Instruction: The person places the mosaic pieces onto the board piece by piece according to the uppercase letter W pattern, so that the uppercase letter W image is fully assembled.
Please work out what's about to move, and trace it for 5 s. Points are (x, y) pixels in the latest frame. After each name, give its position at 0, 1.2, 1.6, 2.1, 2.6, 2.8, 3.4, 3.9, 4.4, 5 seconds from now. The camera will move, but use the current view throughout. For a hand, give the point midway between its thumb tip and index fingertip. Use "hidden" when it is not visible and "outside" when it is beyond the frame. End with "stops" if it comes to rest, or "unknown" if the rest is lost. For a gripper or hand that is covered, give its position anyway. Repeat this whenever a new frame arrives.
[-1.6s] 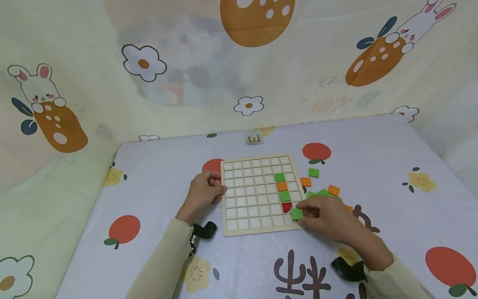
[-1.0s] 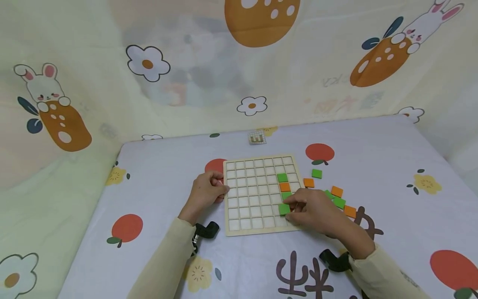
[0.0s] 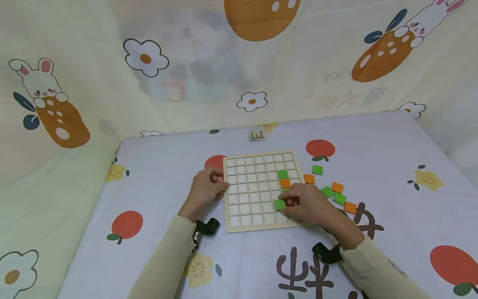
orange square tile: (350, 208) (350, 208) (350, 207) (350, 207) (350, 210) (348, 211) (349, 211) (337, 211) (333, 214) (304, 199)
right hand: (286, 204) (287, 203) (323, 194) (350, 206) (351, 211) (349, 211) (347, 209) (340, 208) (336, 213) (310, 199)

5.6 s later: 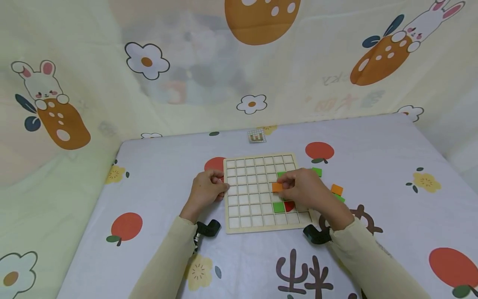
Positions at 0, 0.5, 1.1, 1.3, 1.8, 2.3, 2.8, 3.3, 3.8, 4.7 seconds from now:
orange square tile: (277, 188) (267, 186) stops
right hand: (285, 188) (275, 187) (272, 188) (272, 188) (272, 187) (273, 186) (309, 179) (326, 171) stops

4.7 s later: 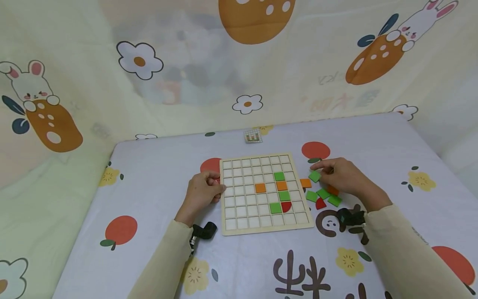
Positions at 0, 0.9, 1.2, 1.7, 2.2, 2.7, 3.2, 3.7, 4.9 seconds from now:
green square tile: (314, 176) (315, 178) (316, 180) (317, 182) (315, 178) (290, 187) (270, 195) (263, 196) (262, 197)
right hand: (321, 173) (321, 176) (318, 177) (321, 179) (321, 179) (298, 188) (277, 195) (272, 197) (270, 197)

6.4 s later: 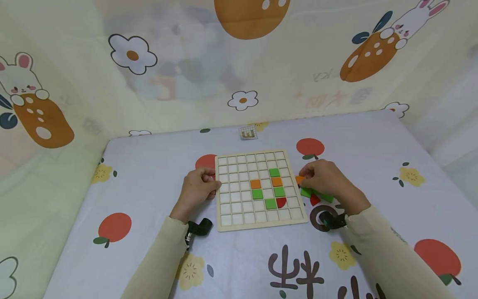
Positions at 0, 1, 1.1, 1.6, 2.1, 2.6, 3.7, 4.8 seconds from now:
orange square tile: (300, 179) (304, 176) (304, 177) (293, 181) (274, 193) (261, 203) stops
right hand: (306, 180) (308, 176) (308, 176) (298, 182) (280, 194) (269, 203) (266, 205) (312, 191)

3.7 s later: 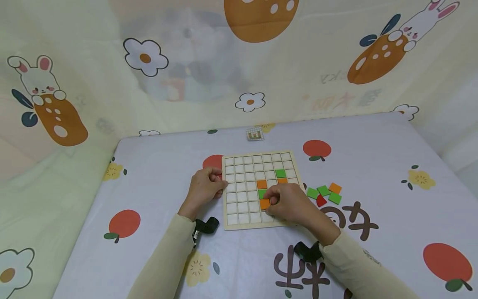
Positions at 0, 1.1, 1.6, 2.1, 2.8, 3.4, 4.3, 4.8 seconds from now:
green square tile: (312, 193) (313, 192) (312, 192) (312, 191) (299, 196) (277, 199) (255, 205) (254, 205)
right hand: (272, 205) (318, 192) (317, 191) (316, 187) (306, 196) (286, 200) (264, 205) (262, 206)

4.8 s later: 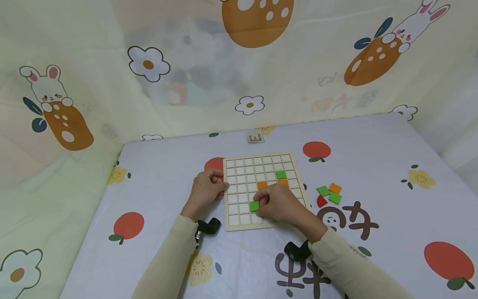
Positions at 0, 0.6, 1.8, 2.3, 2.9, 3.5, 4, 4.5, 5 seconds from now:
red quarter-circle tile: (322, 201) (322, 201) (322, 201) (320, 200) (308, 199) (261, 200) (243, 203) stops
right hand: (263, 207) (263, 207) (332, 192) (326, 203) (315, 196) (270, 197) (253, 199) stops

